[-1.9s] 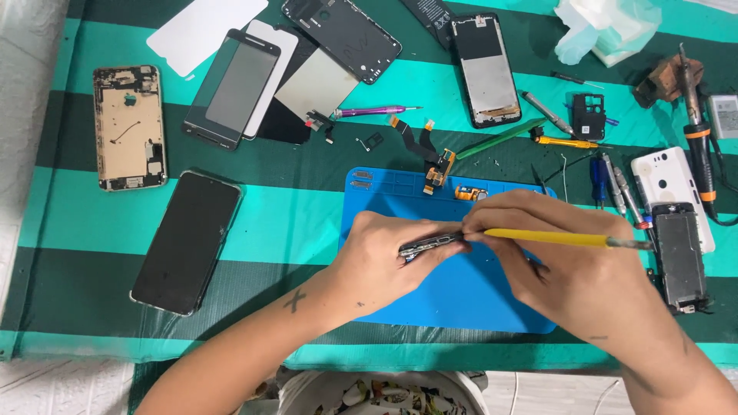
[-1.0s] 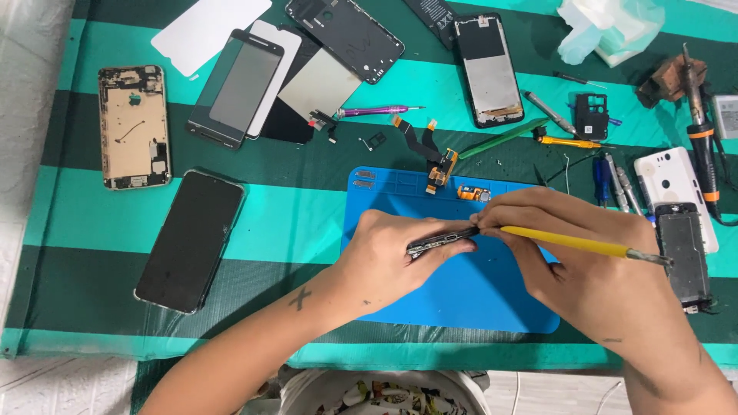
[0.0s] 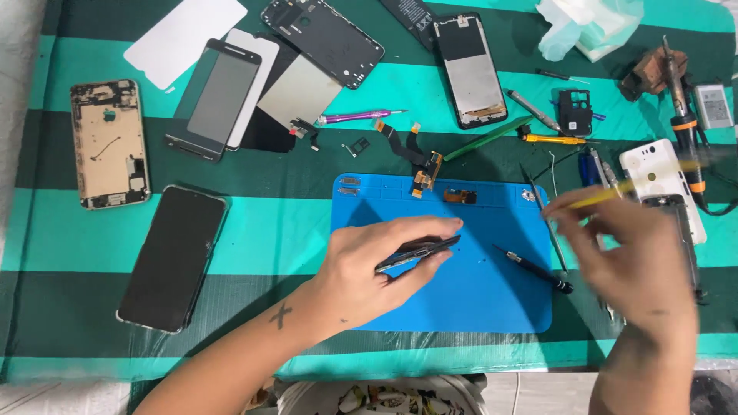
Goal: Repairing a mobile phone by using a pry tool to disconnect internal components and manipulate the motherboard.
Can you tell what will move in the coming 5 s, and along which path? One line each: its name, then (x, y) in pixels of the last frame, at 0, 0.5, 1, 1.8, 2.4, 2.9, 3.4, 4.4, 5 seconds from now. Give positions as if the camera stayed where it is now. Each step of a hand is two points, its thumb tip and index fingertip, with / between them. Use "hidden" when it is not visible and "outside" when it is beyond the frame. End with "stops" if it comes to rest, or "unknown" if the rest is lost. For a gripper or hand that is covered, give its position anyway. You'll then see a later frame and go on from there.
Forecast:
opened black phone with exposed circuit boards: (416, 254) (427, 277) (428, 276) (419, 259) (430, 282) (429, 283) (427, 282) (426, 279) (421, 274)
thin yellow-handled tool: (617, 190) (491, 187) stops
flat metal pry tool: (545, 219) (545, 219) (604, 260) (485, 210) (618, 247) (609, 254) (605, 257) (595, 245) (592, 252)
left hand: (445, 257)/(451, 229) (457, 290)/(465, 258) (458, 289)/(464, 261) (451, 270)/(459, 245) (461, 289)/(472, 262) (463, 291)/(462, 269) (463, 288)/(462, 266) (464, 289)/(466, 264) (457, 283)/(462, 261)
right hand: (558, 217)/(548, 211) (540, 221)/(549, 204) (601, 240)/(578, 215) (494, 235)/(475, 202) (603, 256)/(556, 259) (552, 273)/(560, 263) (540, 270)/(557, 263) (539, 263)/(547, 254) (528, 270)/(538, 261)

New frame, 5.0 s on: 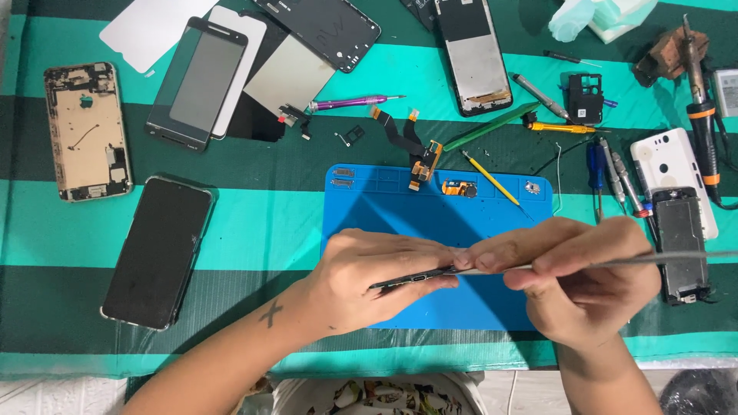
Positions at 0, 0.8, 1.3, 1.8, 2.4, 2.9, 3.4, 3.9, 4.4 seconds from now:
opened black phone with exposed circuit boards: (413, 278) (402, 258) (403, 251) (412, 256) (403, 248) (392, 277) (388, 298) (390, 307) (397, 309)
flat metal pry tool: (600, 262) (596, 324) (554, 313) (536, 251) hidden hidden (629, 393) (604, 353) (583, 356)
left hand: (451, 287)/(456, 265) (437, 261)/(447, 239) (435, 253)/(444, 225) (442, 266)/(452, 238) (441, 280)/(433, 229) (432, 272)/(406, 199) (423, 283)/(410, 219) (426, 292)/(419, 239) (432, 301)/(424, 249)
right hand: (527, 278)/(539, 268) (486, 283)/(471, 284) (468, 273)/(449, 278) (472, 262)/(460, 273) outside unknown

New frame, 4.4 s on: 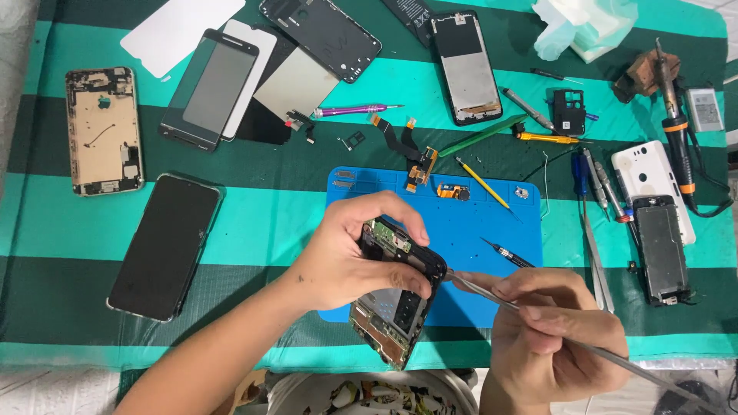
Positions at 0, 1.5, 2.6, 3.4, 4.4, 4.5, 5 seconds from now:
opened black phone with exposed circuit boards: (394, 296) (405, 280) (405, 278) (405, 277) (396, 274) (396, 275) (408, 256)
flat metal pry tool: (565, 337) (543, 316) (525, 255) (538, 292) (528, 301) (531, 301) (565, 278)
left hand: (427, 289)/(420, 240) (441, 277)/(424, 240) (441, 266)/(417, 236) (444, 269)/(421, 235) (436, 254)/(418, 226) (437, 253)/(419, 225) (440, 275)/(432, 228)
right hand: (540, 334)/(532, 315) (530, 316)/(521, 294) (517, 256)/(494, 251) (522, 286)/(504, 270) (502, 289)/(491, 277) (503, 290)/(490, 276) (535, 276)/(508, 261)

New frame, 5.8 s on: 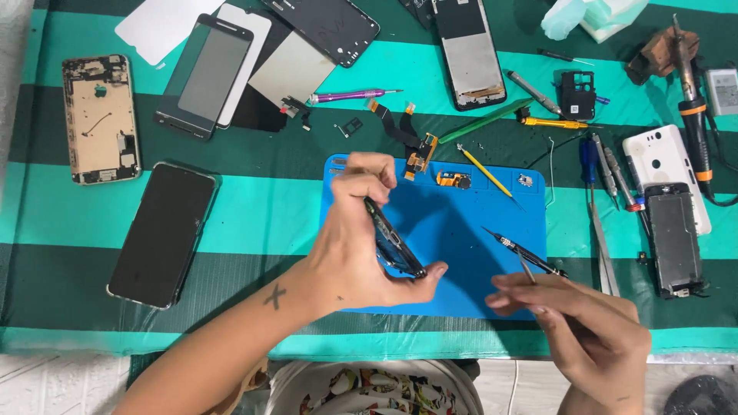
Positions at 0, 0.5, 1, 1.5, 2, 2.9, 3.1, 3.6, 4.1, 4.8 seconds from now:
opened black phone with exposed circuit boards: (394, 240) (400, 266) (396, 274) (396, 277) (390, 266) (385, 255) stops
flat metal pry tool: (533, 280) (473, 323) (493, 328) (493, 334) (497, 325) (496, 312) (491, 307) (492, 314) stops
left hand: (442, 270)/(385, 202) (426, 324)/(474, 222) (416, 338)/(475, 251) (420, 347)/(478, 263) (437, 343)/(476, 251) (443, 310)/(465, 238) (440, 307)/(463, 236) (446, 302)/(471, 233) stops
right hand: (534, 311)/(519, 289) (493, 348)/(463, 308) (477, 368)/(455, 313) outside/(459, 328) (473, 405)/(466, 317) (480, 308)/(459, 291) (472, 305)/(456, 286) (460, 302)/(448, 286) (469, 306)/(455, 283) (474, 305)/(455, 289)

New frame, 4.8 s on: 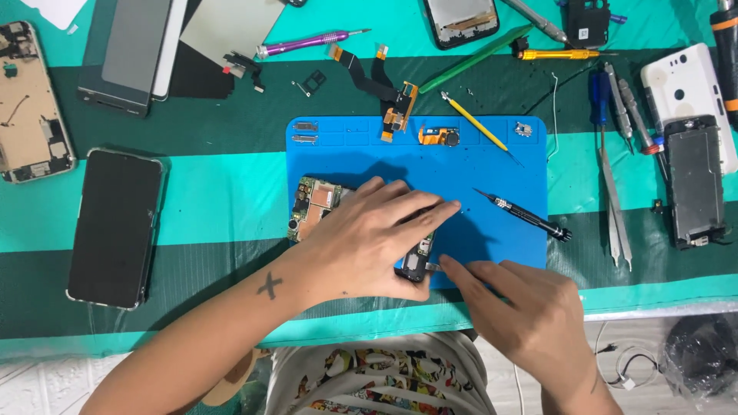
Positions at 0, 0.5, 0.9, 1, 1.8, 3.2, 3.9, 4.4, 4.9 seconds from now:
opened black phone with exposed circuit boards: (361, 229) (361, 232) (362, 243) (366, 247) (370, 253) (342, 223) (358, 222) stops
flat metal pry tool: (489, 287) (484, 295) (468, 306) (468, 310) (465, 323) (472, 275) (471, 276) (464, 271) (460, 266)
left hand: (433, 281)/(455, 204) (425, 283)/(452, 208) (410, 299)/(439, 212) (411, 309)/(440, 216) (409, 318)/(447, 248) (410, 283)/(441, 198) (423, 281)/(460, 186) (427, 272)/(450, 186) (424, 264)/(447, 186)
right hand: (465, 277)/(442, 263) (442, 292)/(430, 268) (422, 303)/(408, 274) (423, 310)/(410, 283) (417, 322)/(406, 304) (443, 269)/(426, 251) (444, 263)/(431, 247) (440, 248)/(432, 238) (444, 243)/(433, 236)

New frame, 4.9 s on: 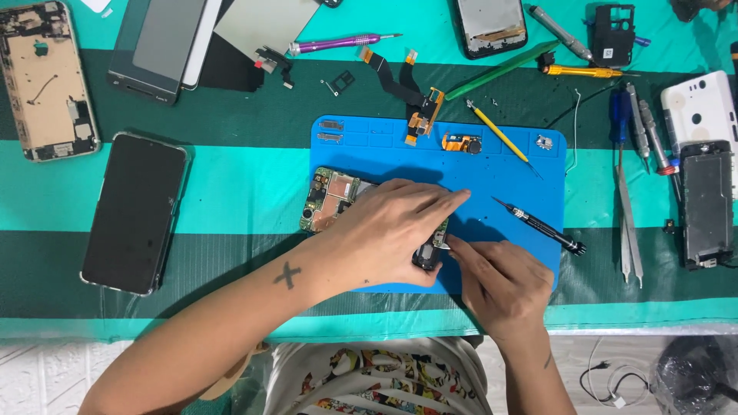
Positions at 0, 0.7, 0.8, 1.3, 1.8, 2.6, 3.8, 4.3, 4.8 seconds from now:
opened black phone with exposed circuit boards: (374, 219) (374, 217) (374, 215) (383, 222) (415, 263) (413, 277) (428, 264) (424, 255) (419, 248)
flat metal pry tool: (475, 272) (483, 264) (484, 264) (500, 271) (472, 292) (456, 314) (522, 302) (519, 284) (508, 273)
left hand: (437, 269)/(467, 193) (440, 264)/(467, 191) (440, 263)/(467, 190) (443, 283)/(481, 193) (440, 359)/(480, 220) (429, 289)/(460, 226) (456, 278)/(463, 244) (455, 264)/(472, 235) (447, 249)/(461, 221)
right hand: (460, 248)/(450, 241) (462, 236)/(445, 237) (463, 237)/(445, 236) (473, 262)/(469, 245) (408, 311)/(468, 216) (409, 290)/(449, 240) (508, 285)/(493, 257) (488, 258)/(477, 236) (476, 246)/(466, 233)

